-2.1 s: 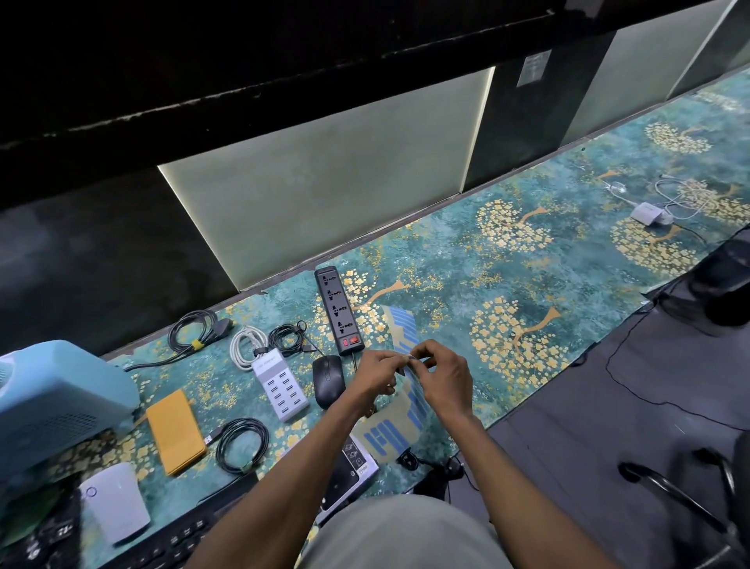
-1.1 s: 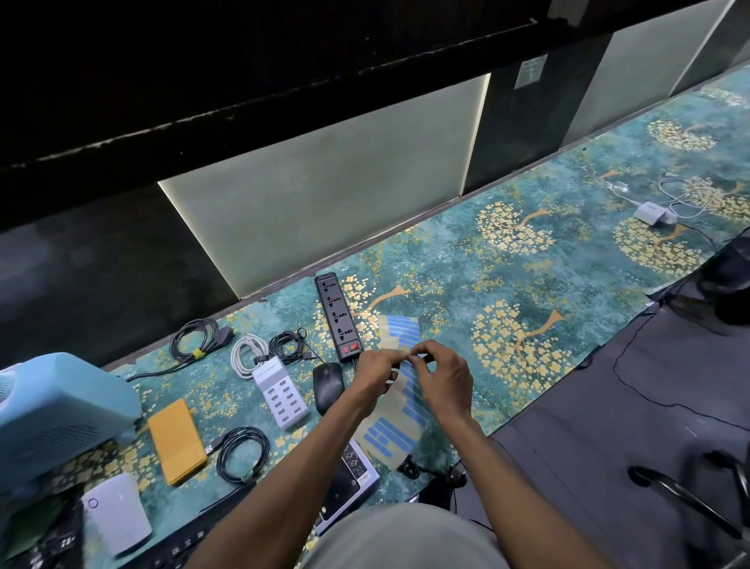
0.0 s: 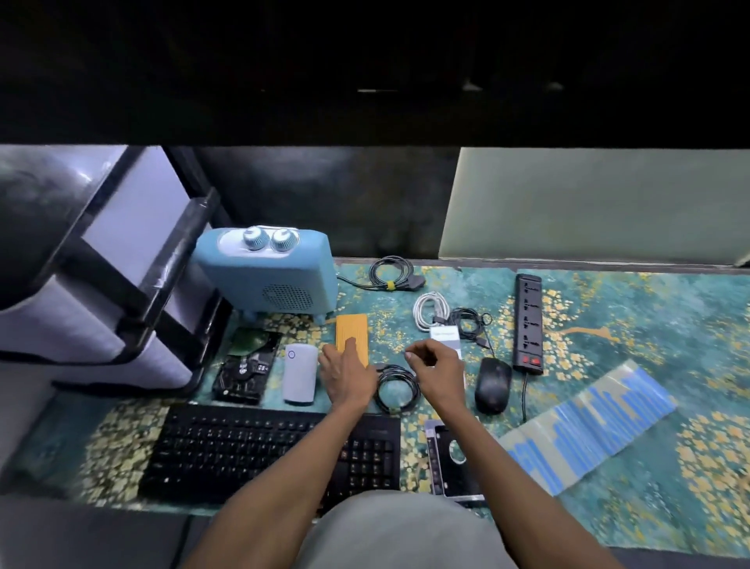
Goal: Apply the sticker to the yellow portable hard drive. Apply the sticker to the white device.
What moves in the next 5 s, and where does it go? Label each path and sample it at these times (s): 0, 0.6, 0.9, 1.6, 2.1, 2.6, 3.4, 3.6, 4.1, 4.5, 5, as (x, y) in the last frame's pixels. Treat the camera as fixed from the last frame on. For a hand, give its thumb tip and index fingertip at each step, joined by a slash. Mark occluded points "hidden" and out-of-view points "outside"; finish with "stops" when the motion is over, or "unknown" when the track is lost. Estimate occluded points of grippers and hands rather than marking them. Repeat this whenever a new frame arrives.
sheet of blue stickers: (588, 427) (588, 427) (588, 427) (588, 427) (588, 427) (588, 427) (588, 444) (583, 443) (580, 448) (569, 445) (547, 432)
yellow portable hard drive: (352, 337) (374, 328) (392, 335) (352, 327) stops
left hand: (372, 363)/(352, 341) (361, 322)/(378, 333) (376, 332)/(392, 340) (371, 334)/(341, 317) (414, 356)/(404, 346) (530, 400)/(529, 405) (550, 427)/(552, 426) (563, 435)/(555, 427) (566, 426)/(553, 421) (570, 427)/(565, 426) (544, 407)/(541, 395)
right hand: (409, 356)/(409, 356) (394, 349)/(394, 347) (389, 349)/(404, 346) (424, 371)/(428, 373) (436, 372)/(437, 376) (571, 444)/(582, 445) (593, 463)/(608, 447) (592, 470)/(606, 452) (571, 448)/(580, 440) (578, 444)/(582, 436) (570, 415)/(575, 416)

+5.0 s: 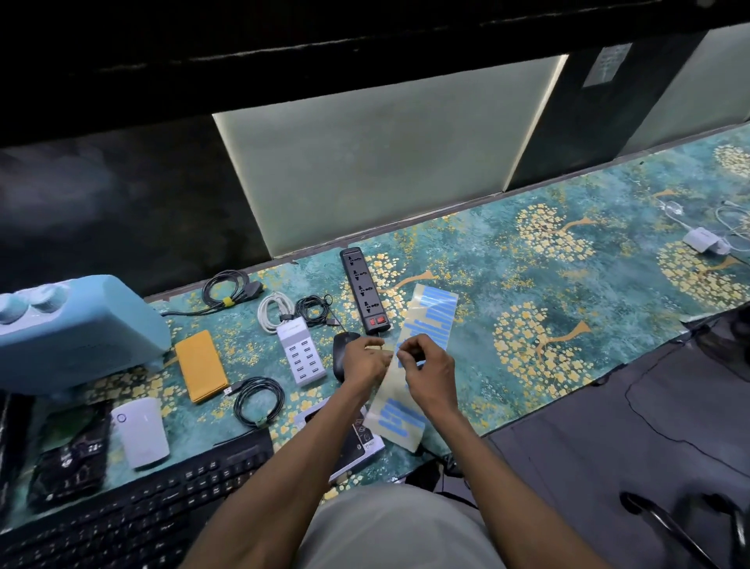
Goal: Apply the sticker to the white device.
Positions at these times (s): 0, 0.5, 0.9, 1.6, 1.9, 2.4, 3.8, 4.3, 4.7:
sheet of blue stickers: (402, 375) (418, 360) stops
white device with ring button: (141, 432) (141, 432) (138, 426) (186, 397) (188, 400) (196, 391) (168, 411) (146, 418) (148, 411)
small blue sticker: (400, 357) (281, 375) (207, 401) (204, 396) (207, 399) (208, 395) hidden hidden hidden
left hand: (388, 357)/(385, 347) (245, 386)/(253, 387) (138, 429)/(111, 426) (180, 403)/(180, 398) (180, 406)/(183, 405) (187, 407)/(191, 396) (166, 427)/(154, 425) (145, 448)/(138, 435) (169, 420)/(135, 409)
right hand: (401, 355)/(403, 354) (275, 379)/(279, 380) (197, 405)/(198, 402) (190, 402)/(202, 400) (192, 407)/(210, 401) (191, 400)/(208, 397) (228, 398)/(234, 392) (269, 395)/(272, 396) (316, 385)/(318, 388)

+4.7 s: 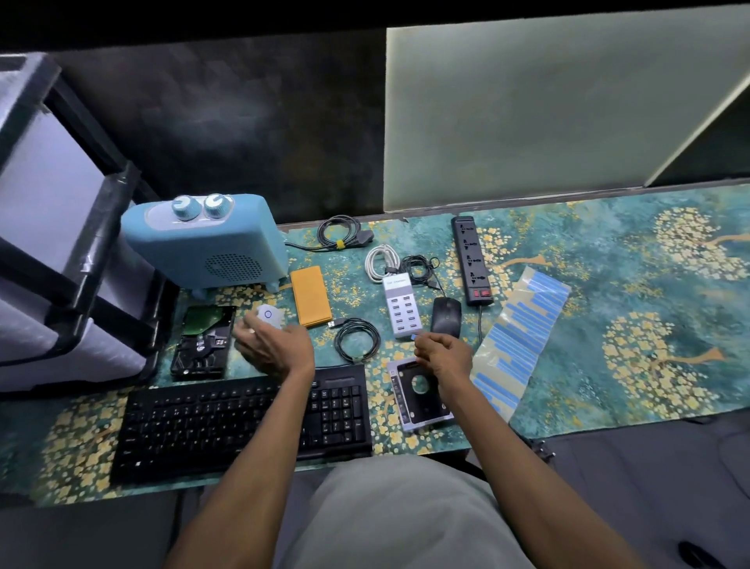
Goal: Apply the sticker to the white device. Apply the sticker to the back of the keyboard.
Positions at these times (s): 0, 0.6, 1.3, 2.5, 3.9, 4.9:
black keyboard: (244, 425) (244, 425) (244, 425) (212, 409) (211, 380) (222, 423)
left hand: (288, 334)/(264, 318) (467, 336)/(468, 328) (348, 364)/(350, 360) (238, 429)/(241, 413) (226, 345)/(234, 334) (229, 433)/(256, 410)
right hand: (417, 339)/(418, 342) (511, 366)/(512, 369) (397, 369)/(399, 372) (345, 364)/(345, 367) (253, 376)/(271, 386) (281, 384)/(268, 400)

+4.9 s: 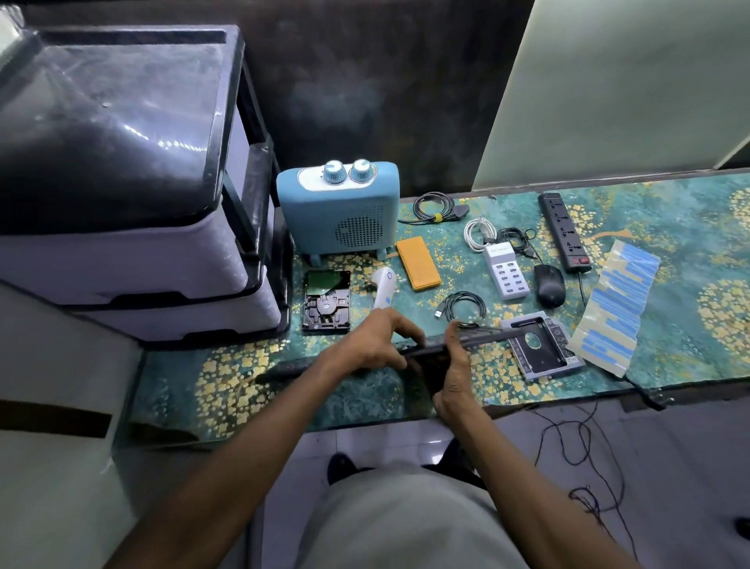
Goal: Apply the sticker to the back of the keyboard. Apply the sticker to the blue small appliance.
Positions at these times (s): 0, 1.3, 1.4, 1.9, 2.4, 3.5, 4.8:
bare internal hard drive: (327, 302) (327, 302) (327, 302) (327, 302) (327, 302) (327, 302) (335, 283)
left hand: (399, 365)/(418, 347) (518, 339)/(519, 334) (549, 336)/(546, 328) (587, 324)/(579, 312) (587, 315)/(585, 301) (419, 297)/(422, 297) (319, 277)/(339, 267)
right hand: (441, 324)/(415, 343) (568, 337)/(569, 351) (600, 344)/(604, 353) (599, 336)/(607, 327) (602, 322)/(602, 313) (447, 298)/(448, 299) (357, 283)/(357, 284)

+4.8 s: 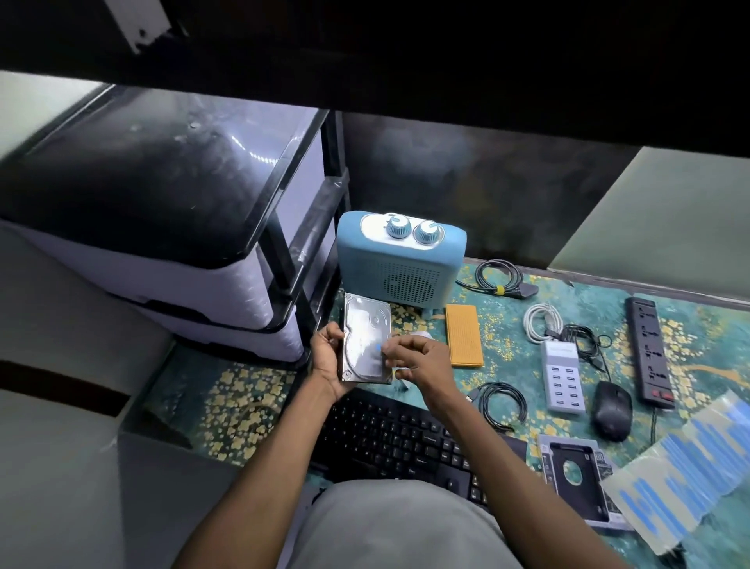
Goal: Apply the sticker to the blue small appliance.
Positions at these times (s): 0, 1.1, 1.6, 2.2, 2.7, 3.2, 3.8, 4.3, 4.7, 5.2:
sheet of blue stickers: (686, 469) (686, 469) (686, 469) (686, 469) (686, 469) (686, 469) (686, 469) (681, 461) (684, 463) (714, 471)
white device with ring button: (420, 340) (415, 354) (408, 356) (411, 363) stops
bare internal hard drive: (367, 338) (363, 334) (360, 335) (360, 337) (352, 351) stops
left hand: (348, 334)/(375, 324) (386, 343)/(348, 309) (379, 353)/(347, 321) (374, 361)/(354, 329) (421, 376)/(409, 390) (559, 424)/(541, 446) (649, 486)/(643, 462) (661, 490)/(653, 488) (666, 487)/(661, 492) (676, 507)/(691, 503)
right hand: (386, 351)/(386, 351) (390, 364)/(440, 337) (384, 389)/(419, 337) (395, 393)/(420, 331) (435, 399)/(449, 385) (585, 471)/(597, 459) (683, 518)/(684, 500) (671, 512)/(677, 498) (693, 520)/(703, 515) (738, 520)/outside

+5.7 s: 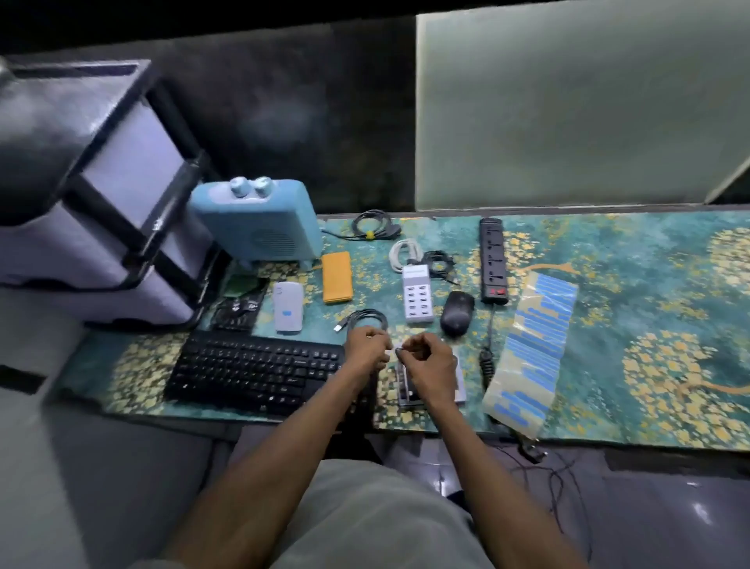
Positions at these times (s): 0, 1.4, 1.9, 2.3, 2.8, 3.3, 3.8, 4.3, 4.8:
light blue fan heater: (258, 221) (255, 218) (268, 203) (275, 244) (264, 242) (259, 221) (241, 188) (246, 220) (251, 208)
small blue sticker: (398, 350) (272, 228) (307, 224) (268, 219) (254, 222) hidden hidden hidden hidden
left hand: (386, 349)/(390, 345) (249, 224)/(252, 185) (229, 189)/(243, 192) (225, 240)/(242, 235) (212, 231)/(238, 230) (204, 208)/(234, 208) (232, 173)/(223, 166) (233, 213)/(251, 181) (244, 211)/(252, 181)
right hand: (398, 352)/(406, 352) (273, 231)/(272, 228) (308, 225)/(312, 221) (265, 221)/(274, 218) (250, 222)/(271, 220) (287, 229)/(291, 219) (294, 257)/(290, 232) (301, 253)/(302, 245) (304, 254)/(307, 248)

